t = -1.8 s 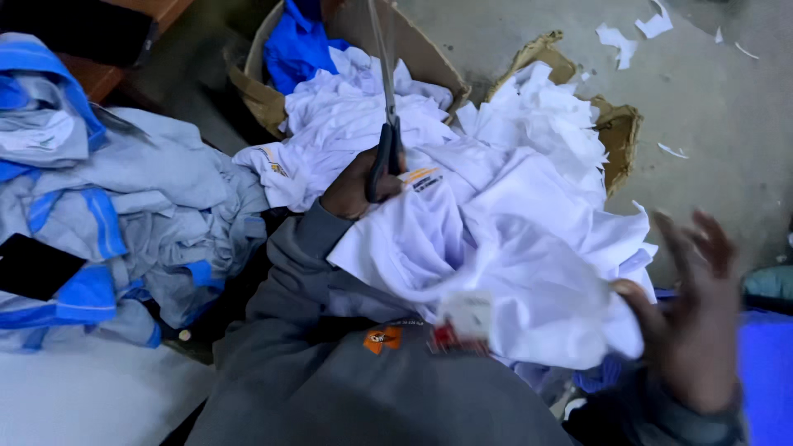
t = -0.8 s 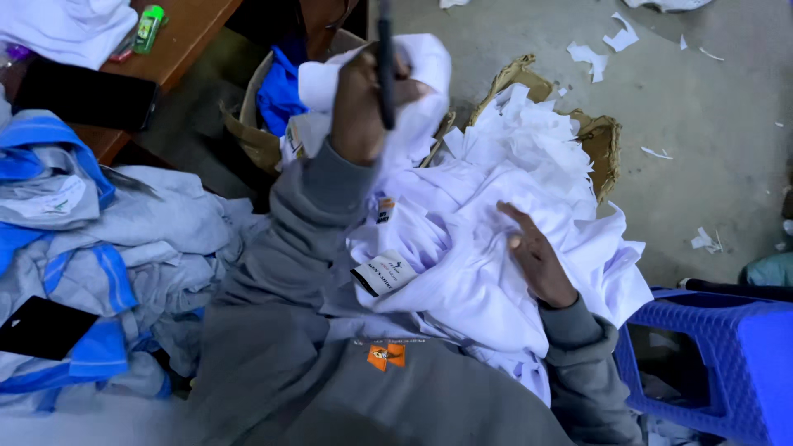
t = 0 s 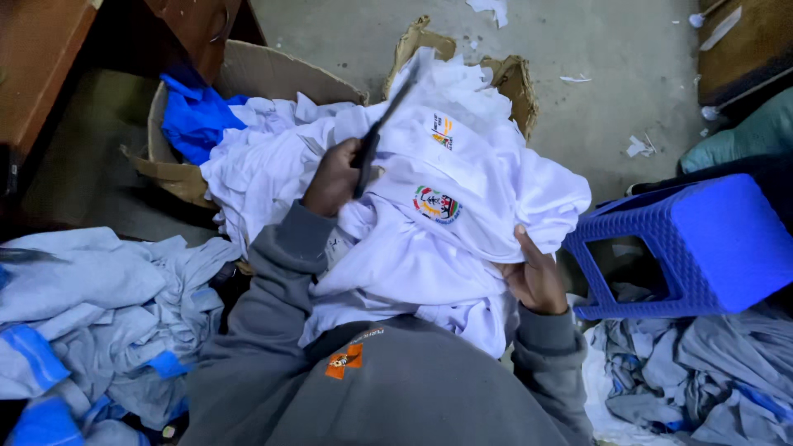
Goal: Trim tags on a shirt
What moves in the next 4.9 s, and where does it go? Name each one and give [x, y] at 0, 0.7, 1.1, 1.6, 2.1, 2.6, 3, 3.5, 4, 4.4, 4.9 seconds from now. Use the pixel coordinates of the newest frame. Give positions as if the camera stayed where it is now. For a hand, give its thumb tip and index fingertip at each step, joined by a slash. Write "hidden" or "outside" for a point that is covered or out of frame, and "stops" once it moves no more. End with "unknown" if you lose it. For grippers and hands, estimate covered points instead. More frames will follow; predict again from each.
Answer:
black-handled scissors: [377, 126] [464, 242] [383, 189] [375, 115] [321, 137] [387, 78] [472, 39] [456, 185] [406, 265] [402, 242] [399, 218]
white T-shirt with embroidered crest and tags: [440, 217] [416, 197] [444, 213] [437, 231] [456, 242] [445, 236] [448, 241] [459, 203] [417, 214] [404, 217] [398, 215]
large white backing strip: hidden hidden hidden [555, 126] [521, 140] [533, 165] [549, 160] [581, 137] [517, 117] [480, 135] [455, 163]
left hand: [384, 174]/[373, 155] [462, 292]/[452, 269] [424, 203]/[405, 190] [410, 175]/[417, 155] [433, 195]/[421, 167] [447, 152]/[436, 126] [497, 120]/[466, 100] [471, 256]/[465, 252] [393, 325]/[384, 323] [409, 311]/[396, 310] [417, 279]/[409, 285]
right hand: [520, 226]/[500, 209] [433, 208]/[435, 186] [482, 179]/[471, 171] [500, 164]/[516, 150] [576, 213]/[597, 205] [552, 233]/[557, 214] [561, 219]/[553, 184] [579, 189]/[568, 152] [471, 185]/[497, 171] [436, 217]/[455, 200] [426, 238]/[435, 225]

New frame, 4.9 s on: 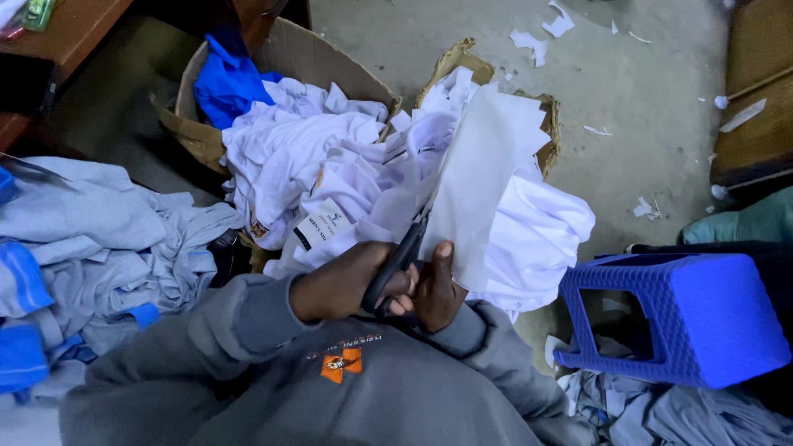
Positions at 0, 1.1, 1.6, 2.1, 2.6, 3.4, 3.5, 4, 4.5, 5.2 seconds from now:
black-handled scissors: [420, 221] [392, 105] [444, 75] [404, 80] [408, 122] [432, 151] [467, 176] [449, 287] [452, 269] [434, 251]
white T-shirt with embroidered crest and tags: [421, 217] [454, 224] [465, 221] [459, 198] [460, 240] [461, 245] [480, 229] [447, 233] [457, 225] [456, 229]
large white backing strip: [486, 180] [445, 187] [608, 133] [500, 142] hidden hidden hidden hidden hidden hidden
small white backing piece: hidden hidden hidden [473, 132] [510, 166] [497, 173] [504, 180] [563, 209] [563, 205] [532, 253]
left hand: [425, 284]/[415, 288] [412, 180]/[403, 194] [464, 147]/[465, 125] [448, 137]/[448, 116] [472, 184]/[461, 161] [457, 231]/[451, 208] [471, 233]/[461, 211] [407, 336]/[394, 337] [420, 325]/[421, 315] [391, 285]/[383, 278]
right hand: [442, 245]/[453, 235] [449, 258]/[445, 240] [568, 158]/[553, 157] [513, 130]/[518, 141] [537, 206]/[535, 192] [533, 234]/[561, 230] [451, 256]/[484, 228] [559, 230]/[544, 224] [553, 229]/[536, 211] [541, 278]/[524, 258]

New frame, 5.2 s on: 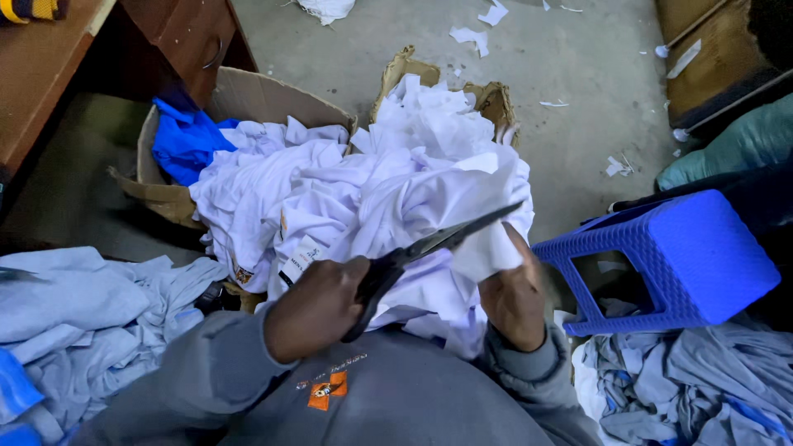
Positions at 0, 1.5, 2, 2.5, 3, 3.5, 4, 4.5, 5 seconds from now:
black-handled scissors: [404, 255] [394, 287] [399, 279] [362, 293] [499, 173] [545, 164] [502, 220] [333, 311] [329, 317]
white T-shirt with embroidered crest and tags: [415, 229] [414, 228] [411, 222] [417, 237] [435, 238] [426, 256] [440, 234] [412, 230] [407, 230]
small white backing piece: [489, 235] [468, 255] [466, 251] [498, 245] [492, 267] [496, 282] [505, 265] [461, 258] [456, 262]
left hand: [369, 297]/[360, 292] [349, 332]/[345, 323] [360, 324]/[352, 321] [331, 356]/[317, 352] [473, 237]/[470, 210] [497, 202]/[496, 181] [457, 286]/[452, 269] [272, 360]/[269, 356] [261, 360]/[263, 354]
right hand: [503, 257]/[484, 242] [467, 258]/[461, 228] [458, 255]/[449, 261] [513, 244]/[508, 211] [498, 278]/[495, 262] [524, 291]/[498, 259] [502, 266]/[507, 214] [455, 263]/[510, 287] [452, 265]/[507, 290]

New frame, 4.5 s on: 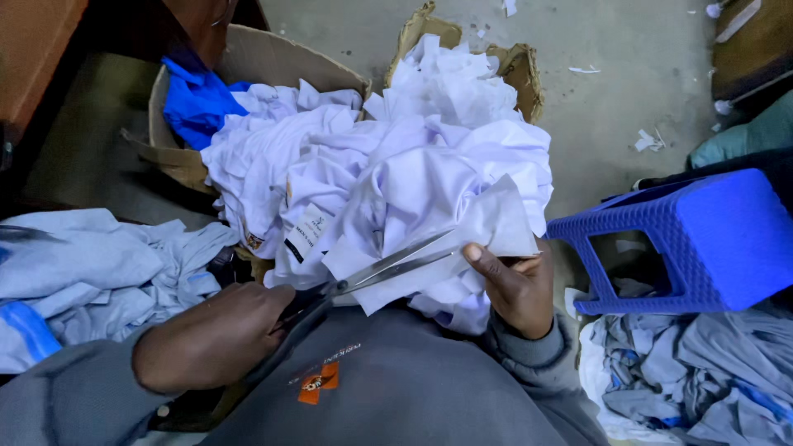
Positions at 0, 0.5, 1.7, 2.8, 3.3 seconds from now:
black-handled scissors: [339, 287] [335, 293] [384, 264] [463, 126] [426, 116]
white T-shirt with embroidered crest and tags: [421, 211] [416, 210] [402, 204] [412, 205] [397, 184]
small white backing piece: [471, 242] [466, 245] [440, 246] [485, 175] [486, 78]
left hand: [279, 334]/[276, 330] [268, 333]/[270, 327] [346, 312]/[335, 316] [442, 164]/[433, 143] [422, 126]/[427, 147]
right hand: [465, 246]/[522, 275] [462, 249]/[518, 278] [406, 253]/[415, 240] [453, 151]/[468, 133] [478, 84]/[494, 86]

